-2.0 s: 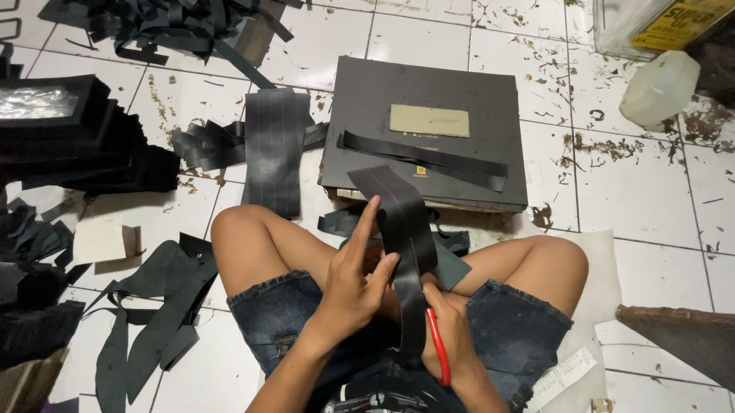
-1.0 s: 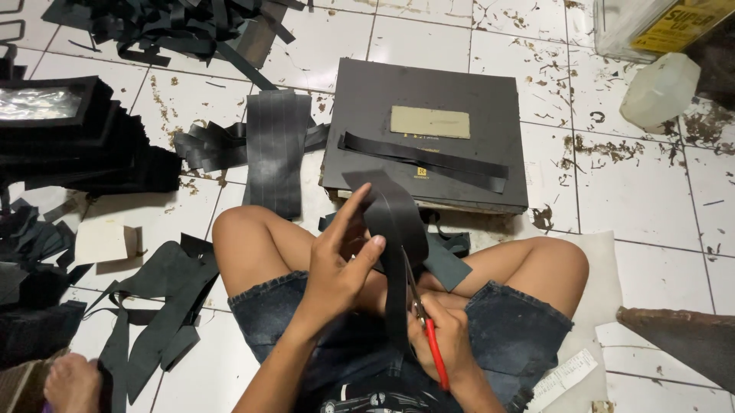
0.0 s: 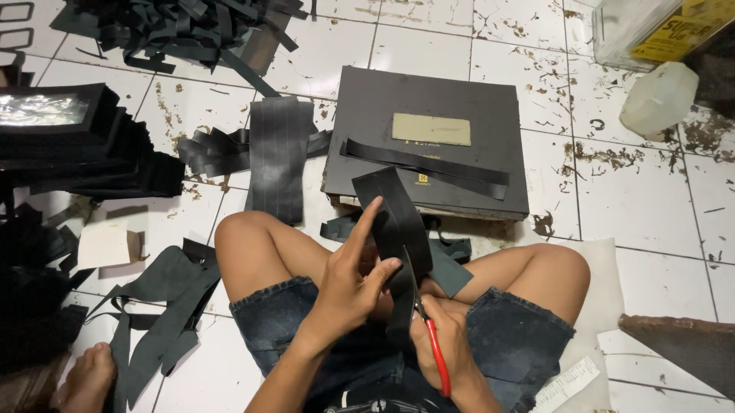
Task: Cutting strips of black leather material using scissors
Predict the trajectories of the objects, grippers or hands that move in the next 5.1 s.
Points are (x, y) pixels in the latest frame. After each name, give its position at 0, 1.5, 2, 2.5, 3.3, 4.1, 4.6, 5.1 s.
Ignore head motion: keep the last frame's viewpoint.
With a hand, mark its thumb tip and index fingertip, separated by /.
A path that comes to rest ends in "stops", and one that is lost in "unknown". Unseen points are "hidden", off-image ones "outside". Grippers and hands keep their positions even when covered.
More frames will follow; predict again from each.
wide black leather strip: (400, 227) (402, 239) (399, 239) (403, 243) (403, 247) (405, 249) (409, 256) (409, 257)
left hand: (391, 265)/(378, 199) (388, 264)/(346, 196) (388, 264)/(346, 198) (383, 250)/(381, 262) (384, 253)/(382, 272) (382, 249)/(379, 269) (388, 261)/(383, 280) (388, 259)/(384, 279)
right hand: (414, 318)/(413, 324) (413, 314)/(404, 318) (411, 314)/(404, 311) (402, 318)/(403, 319) (407, 309)/(409, 327) (407, 319)/(411, 338) (410, 313)/(400, 309) (411, 311)/(398, 308)

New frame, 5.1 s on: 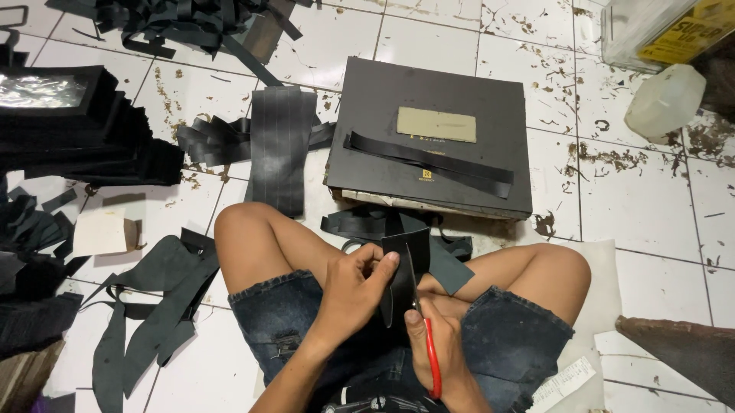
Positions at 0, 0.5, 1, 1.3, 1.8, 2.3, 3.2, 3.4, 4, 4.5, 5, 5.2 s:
scissors with red and yellow handles: (421, 312) (416, 312) (416, 313) (418, 311) (431, 315) (465, 270) (464, 302) (456, 308) (460, 295) (452, 311) (431, 323) (431, 323)
wide black leather strip: (411, 255) (411, 262) (410, 261) (437, 253) (437, 253) (437, 253) (433, 255) (433, 263) (412, 257) (414, 244) stops
narrow black leather strip: hidden hidden hidden (394, 286) (370, 263) (378, 237) (378, 237) (378, 237) hidden hidden hidden hidden
left hand: (393, 258)/(388, 277) (389, 258)/(383, 276) (388, 258)/(382, 276) (386, 260)/(385, 278) (328, 207)/(336, 221) (351, 227)/(341, 213) (420, 270)/(433, 282) (425, 280)/(432, 279) (403, 270)/(385, 246) (404, 271)/(408, 228) (404, 278)/(402, 213) (405, 279)/(404, 216)
right hand: (414, 310)/(400, 306) (407, 310)/(398, 310) (406, 312)/(397, 313) (405, 310)/(402, 319) (416, 327)/(401, 321) (456, 279)/(474, 272) (460, 302)/(444, 303) (455, 307)/(442, 327) (446, 295)/(437, 300) (436, 313)/(426, 304) (414, 326)/(410, 324) (413, 323)/(410, 324)

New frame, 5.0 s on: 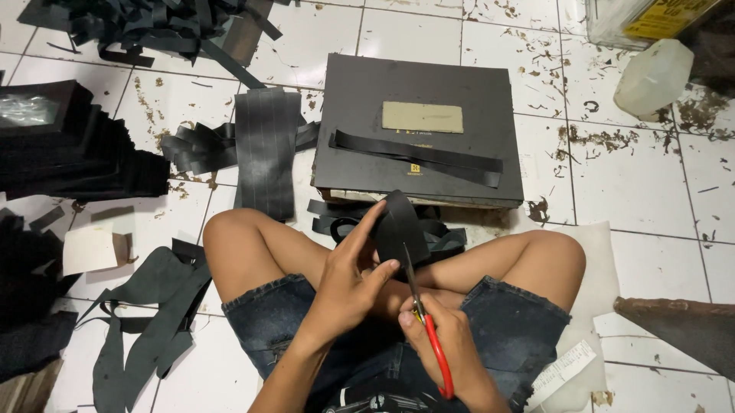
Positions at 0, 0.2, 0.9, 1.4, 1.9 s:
right hand: (404, 316)/(401, 314) (403, 314)/(401, 314) (410, 310)/(404, 321) (412, 310)/(408, 328) (408, 316)/(408, 327)

